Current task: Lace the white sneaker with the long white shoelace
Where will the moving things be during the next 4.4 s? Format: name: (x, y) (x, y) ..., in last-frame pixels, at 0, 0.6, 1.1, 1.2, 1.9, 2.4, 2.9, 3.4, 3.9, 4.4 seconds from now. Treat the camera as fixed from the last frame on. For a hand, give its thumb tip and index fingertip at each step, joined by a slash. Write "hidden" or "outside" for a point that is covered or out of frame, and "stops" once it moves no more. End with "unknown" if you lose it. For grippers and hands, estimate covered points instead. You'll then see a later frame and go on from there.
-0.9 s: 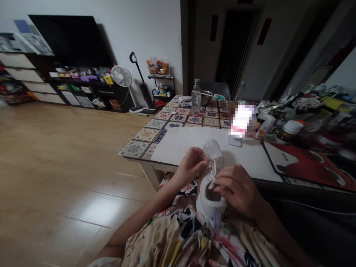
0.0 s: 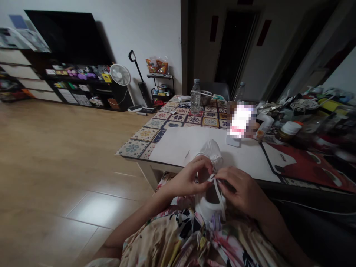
long white shoelace: (214, 179) (213, 185) (213, 175) (213, 175) (217, 186) (215, 182) (216, 179) (213, 173) stops
left hand: (211, 184)/(211, 178) (216, 189)/(211, 187) (161, 167)/(166, 174) (150, 165)/(162, 175) (221, 193)/(216, 191) (215, 185)/(213, 187) (217, 182)/(210, 182) (179, 145)/(177, 148) (200, 176)/(196, 182) (202, 172)/(200, 175)
right hand: (221, 184)/(215, 182) (215, 188)/(213, 189) (280, 169)/(273, 175) (275, 161)/(272, 163) (227, 190)/(221, 195) (223, 188)/(215, 186) (225, 189)/(218, 189) (280, 169)/(272, 179) (226, 179)/(225, 181) (235, 181)/(232, 182)

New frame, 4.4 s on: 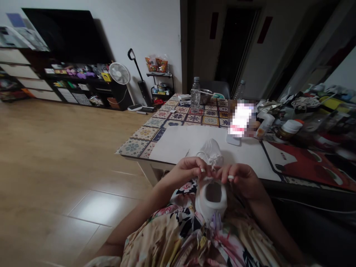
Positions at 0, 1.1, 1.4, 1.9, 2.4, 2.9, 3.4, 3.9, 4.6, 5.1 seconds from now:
long white shoelace: (214, 173) (214, 173) (213, 172) (213, 173) (213, 173) (212, 171) (213, 179) (216, 180) (216, 184) (212, 175)
left hand: (202, 171)/(200, 174) (216, 179)/(210, 177) (214, 177)/(208, 175) (216, 175)/(213, 172) (214, 171)/(210, 170) (215, 162)/(201, 153) (214, 187)/(210, 176) (213, 187)/(213, 180) (215, 191)/(210, 187) (170, 176)/(172, 177)
right hand: (235, 181)/(232, 182) (217, 173)/(216, 176) (216, 174)/(213, 169) (215, 177)/(215, 176) (217, 181)/(213, 184) (213, 192)/(214, 199) (217, 179)/(218, 182) (231, 188)/(229, 194) (218, 188)/(220, 188) (271, 180)/(265, 186)

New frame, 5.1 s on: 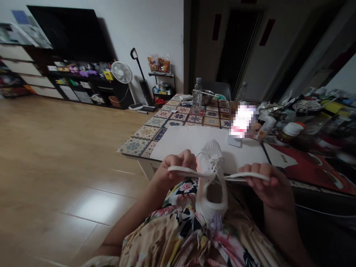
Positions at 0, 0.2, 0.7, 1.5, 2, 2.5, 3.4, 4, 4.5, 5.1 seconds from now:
long white shoelace: (214, 176) (214, 176) (216, 184) (214, 181) (220, 177) (215, 175) stops
left hand: (173, 176)/(173, 177) (181, 176)/(177, 183) (220, 188)/(214, 187) (218, 186)/(213, 185) (211, 170)/(205, 172) (189, 154)/(188, 160) (208, 173)/(206, 176) (217, 180)/(213, 174) (220, 181)/(212, 177) (217, 178)/(214, 172)
right hand: (273, 182)/(267, 188) (276, 171)/(270, 172) (221, 194)/(216, 192) (220, 188)/(217, 189) (239, 184)/(238, 186) (261, 181)/(256, 189) (234, 178)/(232, 179) (218, 176)/(218, 177) (220, 176)/(220, 180) (221, 176)/(215, 175)

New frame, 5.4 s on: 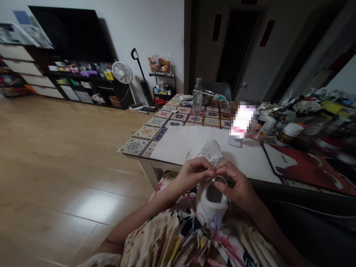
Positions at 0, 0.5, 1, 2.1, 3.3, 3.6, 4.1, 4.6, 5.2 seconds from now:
long white shoelace: (215, 175) (213, 174) (213, 171) (217, 193) (215, 175) (216, 176) (220, 186) (220, 186) (217, 179)
left hand: (217, 175)/(212, 176) (216, 168)/(210, 174) (212, 163)/(213, 168) (213, 180)/(216, 180) (174, 164)/(175, 171) (190, 188)/(185, 194) (218, 188)/(214, 188) (219, 191)/(216, 191) (215, 181)/(212, 182)
right hand: (215, 180)/(215, 180) (222, 182)/(214, 185) (215, 195)/(217, 199) (234, 220)/(227, 229) (268, 190)/(263, 197) (279, 166)/(271, 169) (220, 190)/(216, 192) (229, 184)/(224, 192) (219, 185)/(219, 183)

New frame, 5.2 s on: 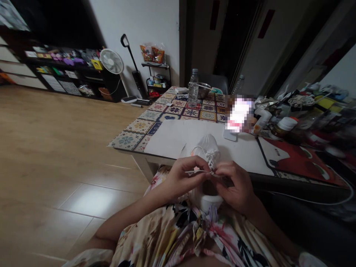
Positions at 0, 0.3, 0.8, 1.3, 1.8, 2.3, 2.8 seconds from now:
long white shoelace: (211, 173) (213, 177) (210, 168) (210, 169) (210, 170) (212, 163) (213, 167)
left hand: (209, 175)/(207, 176) (214, 181)/(206, 179) (177, 137)/(173, 140) (197, 168)/(195, 173) (196, 172)/(190, 172) (210, 168)/(207, 170) (215, 170)/(208, 167)
right hand: (214, 179)/(214, 177) (218, 183)/(211, 180) (269, 158)/(265, 164) (219, 172)/(220, 174) (232, 180)/(231, 181) (218, 164)/(217, 164) (215, 170)/(214, 170)

